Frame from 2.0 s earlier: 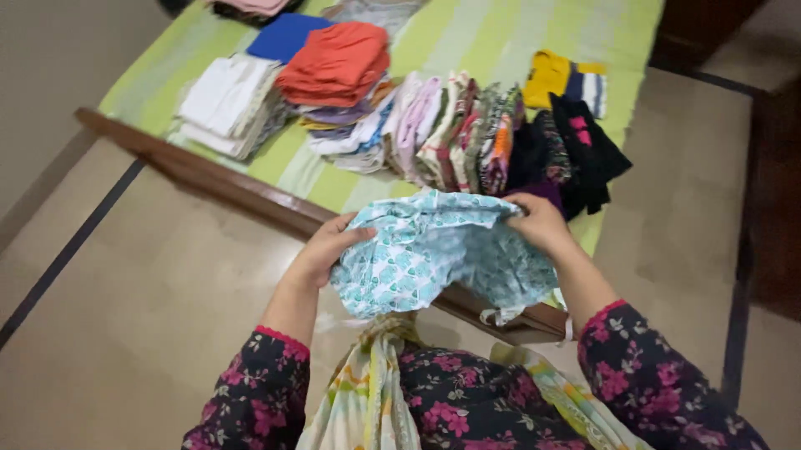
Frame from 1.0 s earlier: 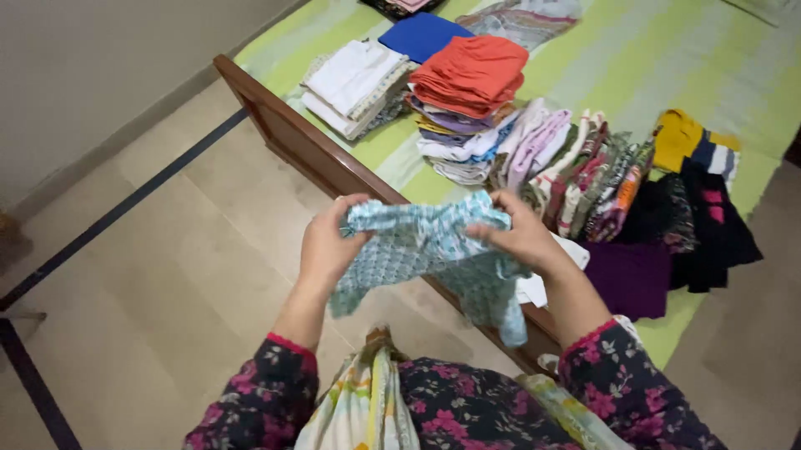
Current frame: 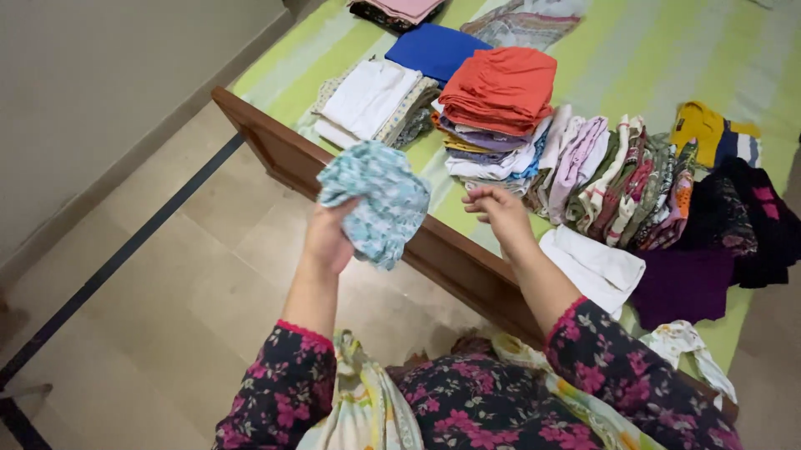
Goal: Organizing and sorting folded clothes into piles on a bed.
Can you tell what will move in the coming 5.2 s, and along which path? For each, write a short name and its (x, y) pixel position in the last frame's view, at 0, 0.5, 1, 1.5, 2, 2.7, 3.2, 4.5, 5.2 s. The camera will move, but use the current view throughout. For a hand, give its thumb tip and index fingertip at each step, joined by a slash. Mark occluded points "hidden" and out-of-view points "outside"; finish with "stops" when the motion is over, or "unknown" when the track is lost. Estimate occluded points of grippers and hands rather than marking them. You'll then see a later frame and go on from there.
teal and white patterned garment: (376, 202) (392, 236) (379, 234) (299, 217) (293, 227) (160, 141) outside outside outside
left hand: (360, 198)/(358, 174) (338, 217)/(351, 190) (331, 221)/(345, 206) (252, 254)/(242, 238) (251, 278)/(247, 270) (160, 191)/(155, 168) (215, 51)/(207, 20) (235, 35)/(232, 27) (251, 27)/(240, 24)
right hand: (480, 198)/(471, 195) (452, 240)/(438, 226) (423, 238)/(403, 237) (414, 216)/(404, 196) (406, 213)/(409, 207) (321, 178)/(315, 171) (383, 65)/(378, 31) (388, 98)/(393, 105) (411, 76)/(420, 65)

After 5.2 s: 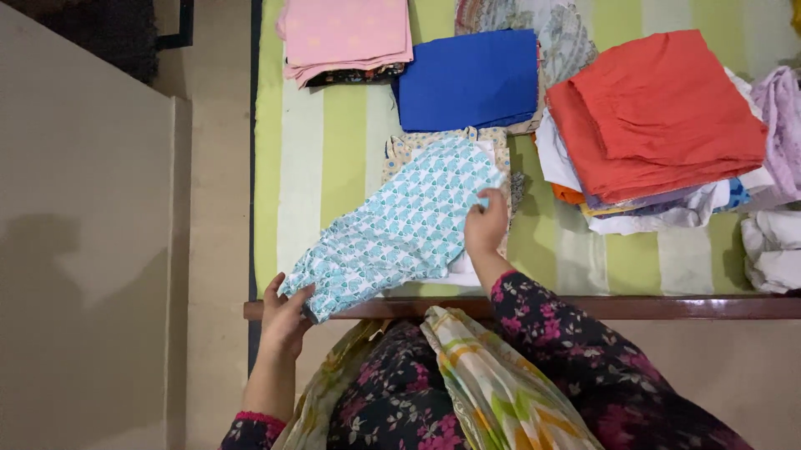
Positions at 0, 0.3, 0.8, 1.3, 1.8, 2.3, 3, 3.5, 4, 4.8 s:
teal and white patterned garment: (400, 225) (396, 227) (410, 231) (445, 230) (438, 227) (440, 78) (449, 130) stops
folded white collared shirt: (461, 260) (461, 260) (461, 260) (461, 260) (461, 260) (461, 260) (461, 260) (431, 208) (369, 247) (403, 270)
left hand: (310, 287)/(282, 276) (318, 275)/(297, 271) (370, 258)/(363, 238) (364, 288)/(364, 278) (364, 290)/(364, 279) (360, 267)/(361, 258) (387, 286)/(387, 272) (363, 295)/(366, 282) (333, 259)/(354, 254) (358, 306)/(361, 269)
right hand: (477, 207)/(481, 192) (438, 233)/(439, 206) (430, 211)/(447, 190) (455, 218)/(468, 218) (438, 218)/(438, 214) (455, 118)/(446, 109) (466, 233)/(468, 231) (449, 233)/(452, 223) (387, 250)/(380, 242) (531, 211)/(475, 198)

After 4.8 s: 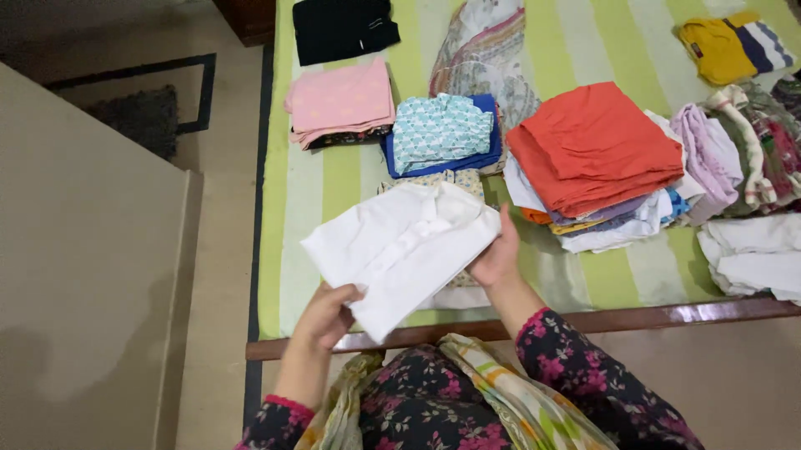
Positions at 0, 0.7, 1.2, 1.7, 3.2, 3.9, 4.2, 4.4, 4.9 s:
folded white collared shirt: (400, 254) (322, 279) (331, 415) (294, 400) (320, 81) (411, 3) stops
left hand: (360, 293)/(361, 266) (278, 327)/(250, 304) outside outside (250, 51)/(263, 51) (331, 7)/outside (351, 24)/(366, 27) (362, 50)/(378, 51) (373, 94)/(391, 100)
right hand: (505, 203)/(458, 199) (397, 245)/(387, 224) (295, 327)/(283, 332) (304, 320)/(290, 316) (346, 66)/(354, 58) (420, 65)/(434, 62) (383, 143)/(396, 145) (349, 182)/(362, 183) (349, 223)/(362, 226)

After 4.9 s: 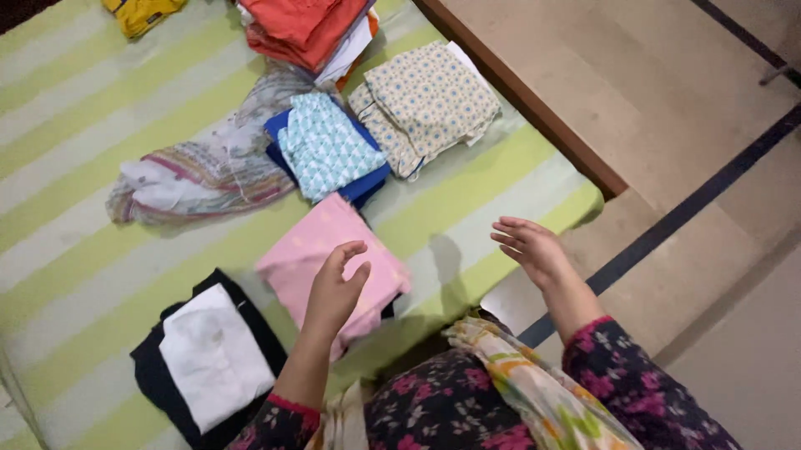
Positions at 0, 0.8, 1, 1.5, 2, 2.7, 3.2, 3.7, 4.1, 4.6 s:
cream pants with blue dots: (428, 104) (428, 104) (417, 104) (394, 104) (417, 144) (417, 162) (436, 213) (379, 236) (381, 246) (394, 242)
left hand: (368, 265)/(361, 245) (377, 224)/(369, 213) (374, 224)/(367, 216) (355, 193)/(342, 194) (387, 229)/(382, 222) (373, 198)/(381, 166) (347, 254)/(364, 234) (273, 285)/(266, 289) (321, 324)/(316, 320) (341, 326)/(341, 329)
right hand: (514, 229)/(503, 221) (466, 137)/(478, 121) (458, 115)/(474, 115) (364, 164)/(360, 148) (424, 192)/(424, 188) (455, 135)/(423, 145) (524, 151)/(551, 142) (417, 186)/(424, 179) (390, 265)/(387, 260) (395, 272)/(385, 263)

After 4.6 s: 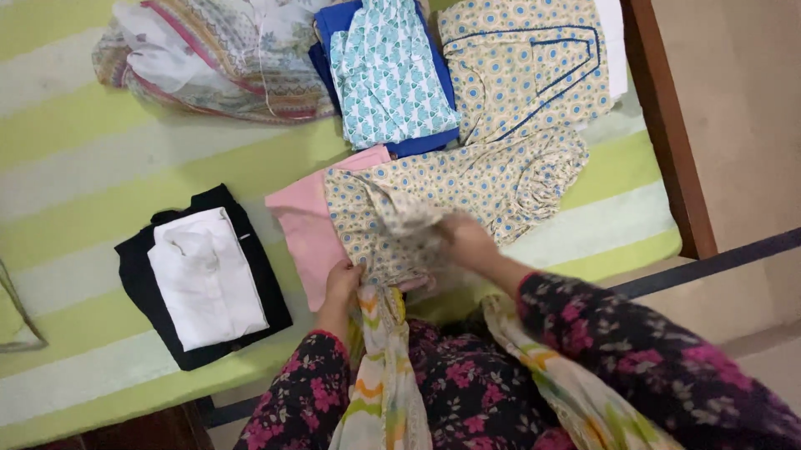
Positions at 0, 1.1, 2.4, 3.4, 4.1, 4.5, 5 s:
cream pants with blue dots: (451, 200) (444, 183) (502, 195) (504, 191) (528, 198) (550, 199) (524, 187)
left hand: (365, 264)/(363, 265) (367, 272)/(359, 262) (450, 258)/(437, 221) (407, 250)/(385, 238) (465, 253)/(456, 244) (459, 260)/(453, 248) (449, 263)/(443, 255)
right hand: (446, 242)/(438, 227) (452, 202)/(460, 204) (444, 220)/(438, 187) (424, 222)/(418, 211) (568, 194)/(578, 186) (581, 189)/(592, 185) (539, 190)/(533, 193)

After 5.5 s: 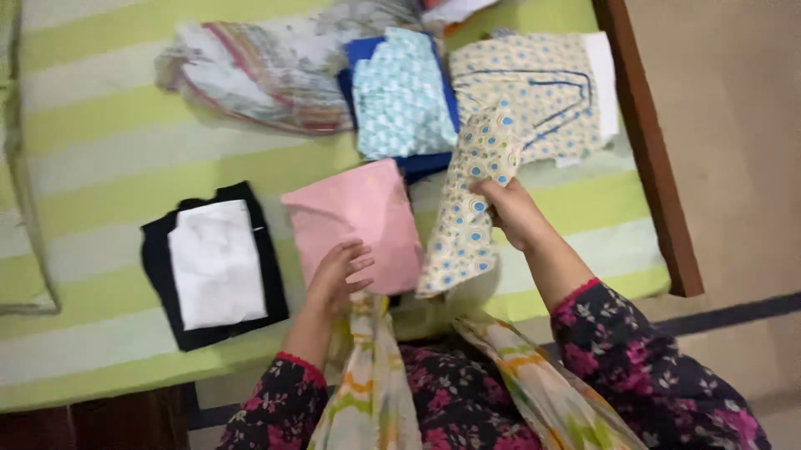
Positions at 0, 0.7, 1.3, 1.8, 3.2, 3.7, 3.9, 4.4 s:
cream pants with blue dots: (469, 206) (337, 231) (333, 218) stops
cream dotted top with blue piping: (532, 94) (532, 94) (532, 94) (532, 94) (532, 83) (530, 167) (504, 174) (504, 167)
left hand: (352, 247)/(357, 243) (333, 282)/(334, 279) (338, 295)/(329, 279) (381, 239)/(363, 208) (448, 218)/(431, 188) (461, 229)/(447, 198) (460, 232)/(445, 203) (444, 244)/(430, 219)
right hand: (475, 186)/(472, 175) (383, 275)/(383, 284) (440, 257)/(441, 256) (473, 208)/(469, 201) (598, 88)/(584, 63) (466, 210)/(464, 184) (495, 216)/(500, 210) (558, 202)/(576, 204)

